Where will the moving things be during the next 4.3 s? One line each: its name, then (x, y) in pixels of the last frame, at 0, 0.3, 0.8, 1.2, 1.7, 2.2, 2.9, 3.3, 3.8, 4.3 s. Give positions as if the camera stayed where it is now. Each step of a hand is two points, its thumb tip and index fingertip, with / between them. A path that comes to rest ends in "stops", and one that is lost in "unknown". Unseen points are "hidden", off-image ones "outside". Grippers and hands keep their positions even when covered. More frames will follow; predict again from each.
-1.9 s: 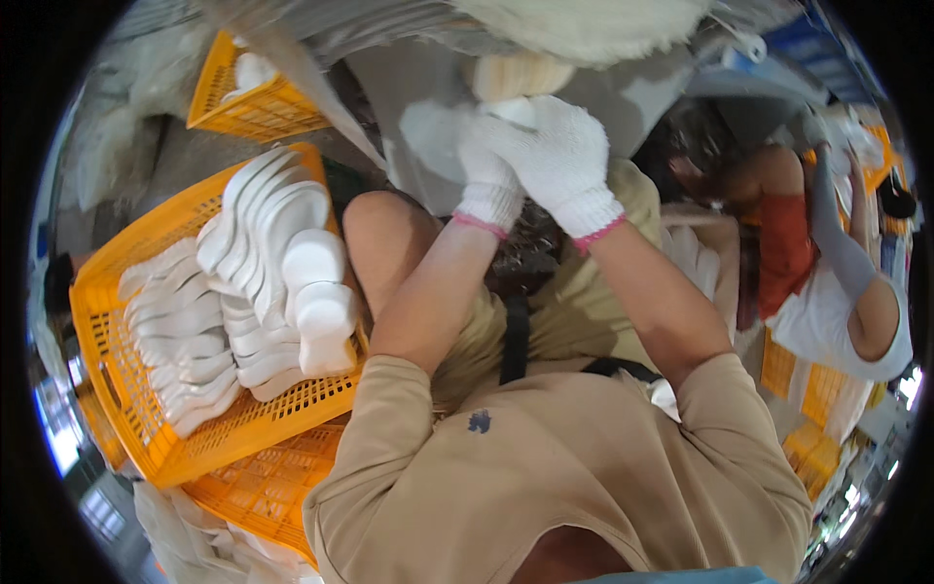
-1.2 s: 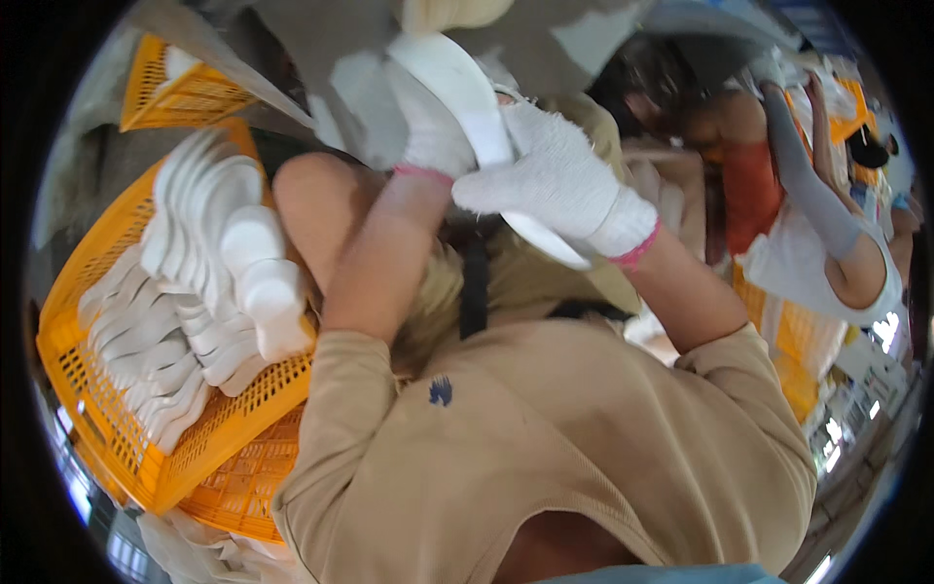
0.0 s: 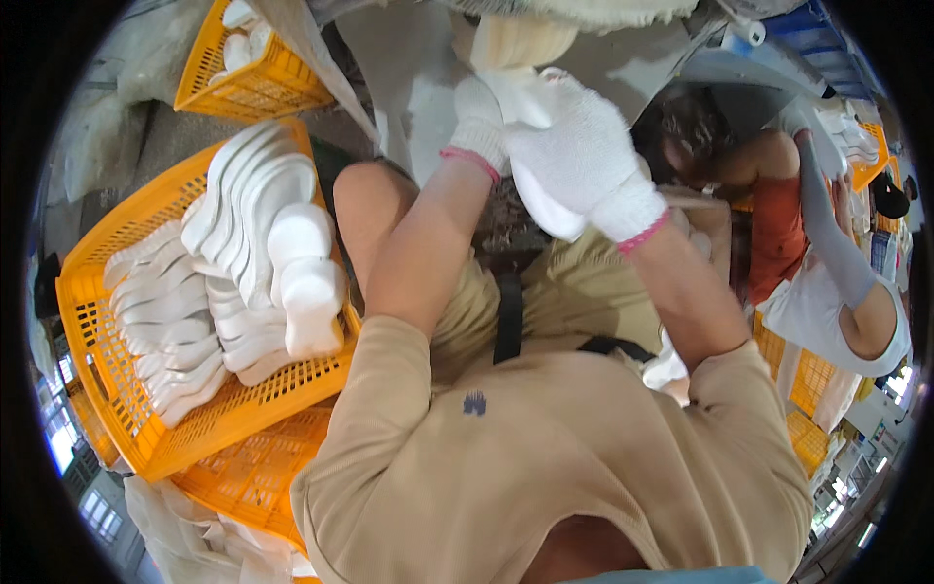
white shoe sole: (531, 146) (585, 140) (616, 93) (614, 135) (531, 133) (555, 162) hidden hidden hidden hidden
white shoe sole: hidden hidden hidden hidden hidden hidden hidden hidden (182, 259) (458, 277)
white shoe sole: hidden hidden hidden hidden hidden hidden hidden hidden (152, 281) (166, 306)
left hand: (521, 60)/(522, 64) (523, 91)/(572, 97) (559, 33)/(618, 52) (564, 92)/(589, 96) (455, 64)/(486, 65) (476, 97)/(533, 96) (509, 187)/(492, 176) (226, 168)/(216, 160) (146, 272)/(129, 263) (239, 256)/(212, 232)
right hand: (509, 124)/(532, 88) (602, 198)/(624, 173) (631, 86)/(645, 78) (639, 200)/(659, 178) (516, 165)/(543, 132) (580, 214)/(591, 183) (654, 306)/(662, 304) (678, 320)/(674, 325) (636, 226)/(637, 200) (568, 250)/(559, 213)

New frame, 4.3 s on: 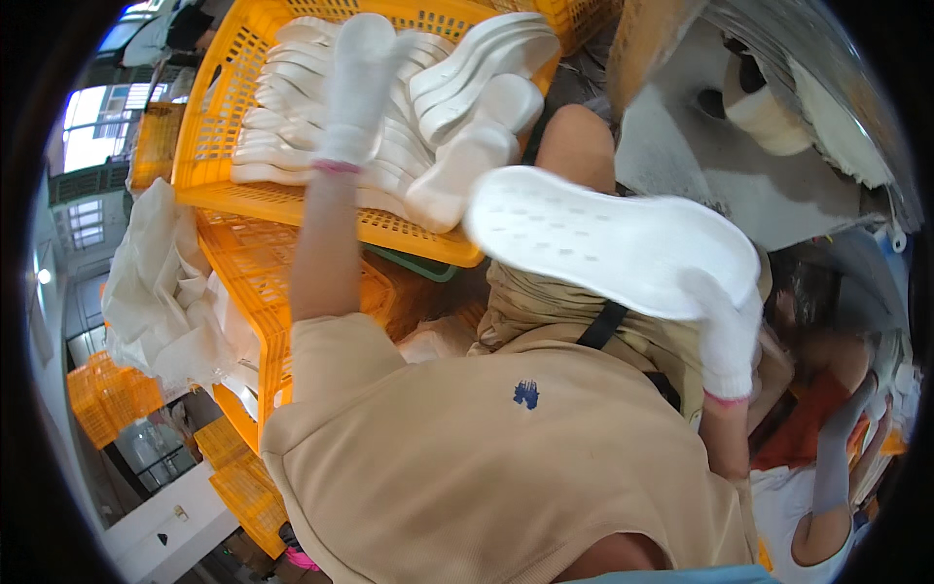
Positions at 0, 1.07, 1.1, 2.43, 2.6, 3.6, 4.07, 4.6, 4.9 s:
white shoe sole: (613, 242) (815, 262) (809, 268) (795, 236) (807, 200) (722, 180) (737, 156) (713, 224) (715, 216)
white shoe sole: (368, 66) (397, 96) stops
left hand: (465, 87)/(454, 54) (813, 205)/(817, 207) (806, 204)/(811, 204) (794, 181)/(793, 185) (794, 173)/(787, 170) (710, 109)/(743, 147) (729, 116)/(731, 131) (707, 132)/(732, 165) (702, 132)/(734, 171)
right hand: (705, 284)/(712, 256) (813, 303)/(829, 296) (812, 306)/(829, 299) (809, 251)/(824, 240) (819, 241)/(837, 240) (732, 208)/(735, 191) (727, 156)/(737, 163) (704, 219)/(707, 206) (685, 261)/(717, 247)

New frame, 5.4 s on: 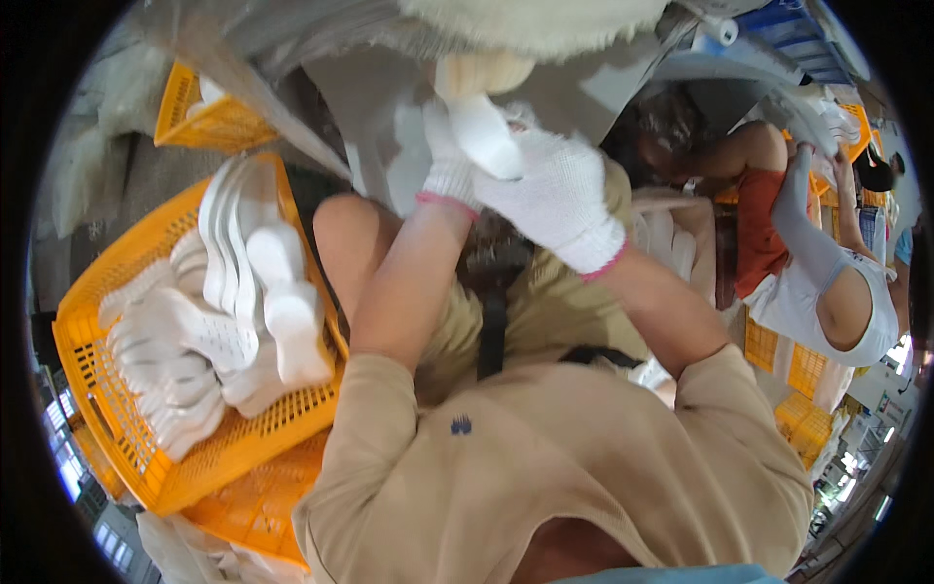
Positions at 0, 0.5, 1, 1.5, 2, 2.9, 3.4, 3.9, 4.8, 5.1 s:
white shoe sole: (483, 134) (484, 110) (497, 213) (497, 131) (530, 222) (528, 212) (509, 164) (536, 192) (508, 166) (485, 134)
left hand: (453, 92)/(482, 87) (429, 97)/(470, 87) (454, 88)/(493, 80) (458, 73)/(481, 75) (453, 114)/(529, 110) (453, 117)/(487, 107) (440, 73)/(478, 77) (464, 134)/(504, 126) (458, 121)/(487, 116) (433, 92)/(481, 86)
right hand: (470, 159)/(491, 118) (451, 137)/(483, 116) (461, 163)/(467, 127) (491, 201)/(509, 187) (512, 187)/(529, 168) (557, 255)/(565, 233) (492, 178)/(502, 164) (547, 252)/(577, 216) (520, 223)/(534, 210) (505, 178)/(513, 161)

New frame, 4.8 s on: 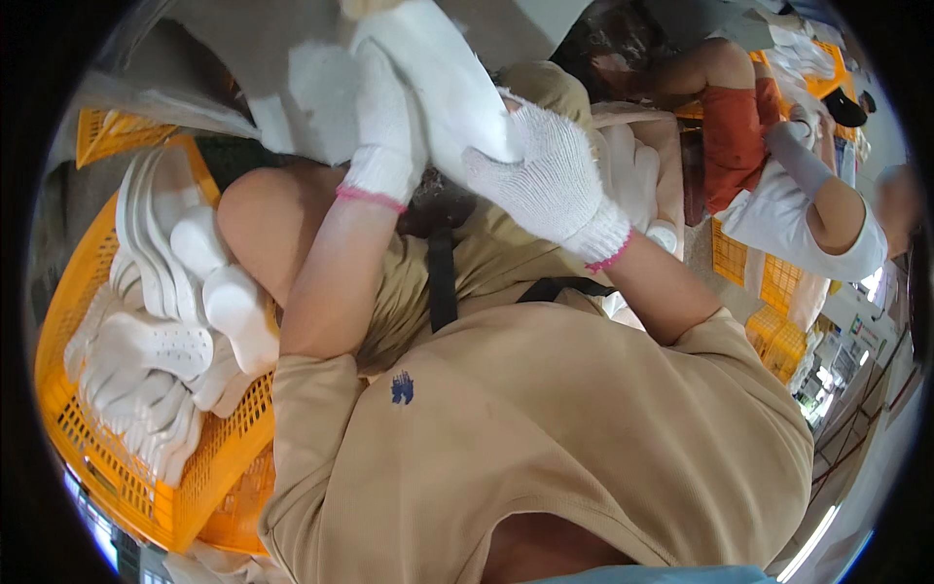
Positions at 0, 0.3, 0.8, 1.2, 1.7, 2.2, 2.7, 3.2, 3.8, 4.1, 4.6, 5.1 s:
white shoe sole: (445, 88) (414, 55) (543, 132) (455, 102) (469, 102) hidden hidden hidden hidden hidden hidden hidden
white shoe sole: hidden hidden hidden hidden hidden (146, 220) (127, 396) (346, 351) (506, 175) (557, 101) outside (455, 17)
white shoe sole: hidden hidden hidden hidden hidden (133, 225) (116, 394) (332, 323) (149, 335) stops
white shoe sole: hidden hidden hidden hidden hidden (164, 218) (138, 341) (228, 366) stops
left hand: (381, 47)/(416, 37) (348, 21)/(407, 6) (521, 163)/(498, 110) (343, 36)/(396, 27) (361, 53)/(405, 46) (147, 226)/(125, 223) (83, 406)/(64, 420) (265, 329)/(253, 295) (253, 278)/(197, 270) (507, 57)/(521, 51) outside (417, 48)/(370, 32)
right hand: (466, 152)/(481, 134) (442, 101)/(450, 81) (607, 80)/(612, 54) (445, 113)/(432, 104) (458, 128)/(458, 113) (676, 239)/(687, 223) (373, 259)/(328, 219) (298, 274)/(280, 218) (634, 178)/(620, 147) (631, 207)/(640, 177) (593, 33)/(602, 2) outside

